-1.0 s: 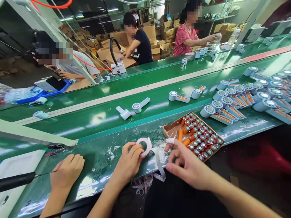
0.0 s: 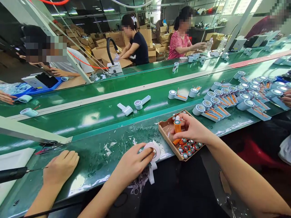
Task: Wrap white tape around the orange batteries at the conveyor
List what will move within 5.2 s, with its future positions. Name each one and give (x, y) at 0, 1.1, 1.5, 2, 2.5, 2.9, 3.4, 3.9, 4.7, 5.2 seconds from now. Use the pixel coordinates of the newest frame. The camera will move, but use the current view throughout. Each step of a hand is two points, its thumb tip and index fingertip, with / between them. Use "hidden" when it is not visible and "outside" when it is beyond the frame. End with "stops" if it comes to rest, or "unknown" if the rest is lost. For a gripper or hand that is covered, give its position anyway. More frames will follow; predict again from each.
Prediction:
white tape roll: (151, 151) (131, 144) (132, 143) (132, 143) (132, 144) (132, 145) (120, 142) (146, 142) (166, 157) (168, 145)
orange battery: (178, 129) (225, 131) (237, 131) (165, 94) (170, 95) (175, 95) stops
orange battery: (170, 124) (170, 124) (170, 124) (170, 124) (170, 124) (170, 124) (170, 124) (168, 121) (177, 150) (182, 134)
pale blue handheld fan housing: (141, 103) (141, 103) (155, 102) (158, 103) (160, 100) (170, 95) stops
left hand: (146, 158)/(153, 155) (133, 139)/(133, 138) (155, 104)/(152, 102) (159, 100)/(158, 100) (161, 99)/(161, 97) (119, 156)/(123, 148) (116, 150)/(125, 147) (142, 150)/(148, 145) (160, 162)/(162, 163) (165, 152)/(170, 149)

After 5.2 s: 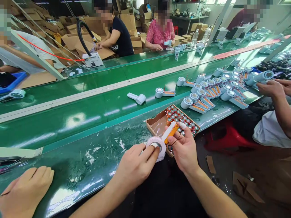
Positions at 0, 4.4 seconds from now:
left hand: (154, 155)/(159, 150) (273, 187)/(267, 184)

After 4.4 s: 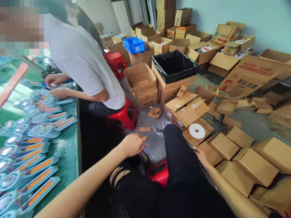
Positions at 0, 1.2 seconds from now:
left hand: (145, 146)/(145, 144) (169, 144)/(169, 145)

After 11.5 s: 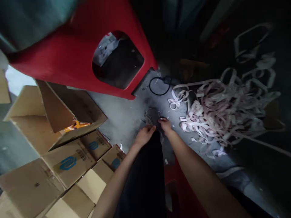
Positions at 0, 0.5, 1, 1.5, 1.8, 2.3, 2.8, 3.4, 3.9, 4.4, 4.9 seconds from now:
pile of white tape backing strips: (227, 109) (227, 109) (227, 109) (227, 109) (227, 109) (227, 109) (227, 109) (227, 109) (219, 105) (205, 111) (203, 113)
left hand: (155, 126)/(154, 132) (154, 123)/(155, 124) (148, 121)/(153, 121) (155, 124)/(155, 123) (154, 130)/(156, 132) (158, 125)/(159, 122) (155, 124)/(158, 122) (148, 124)/(148, 119) (178, 114)/(183, 101) (174, 119)/(181, 115) (177, 124)/(184, 114)
right hand: (157, 115)/(157, 117) (157, 103)/(157, 108) (156, 122)/(158, 122) (156, 125)/(155, 127) (155, 123)/(157, 127) (159, 124)/(158, 123) (161, 122)/(161, 120) (168, 115)/(167, 112) (184, 106)/(183, 102) (236, 54)/(238, 52) (220, 79)/(219, 77)

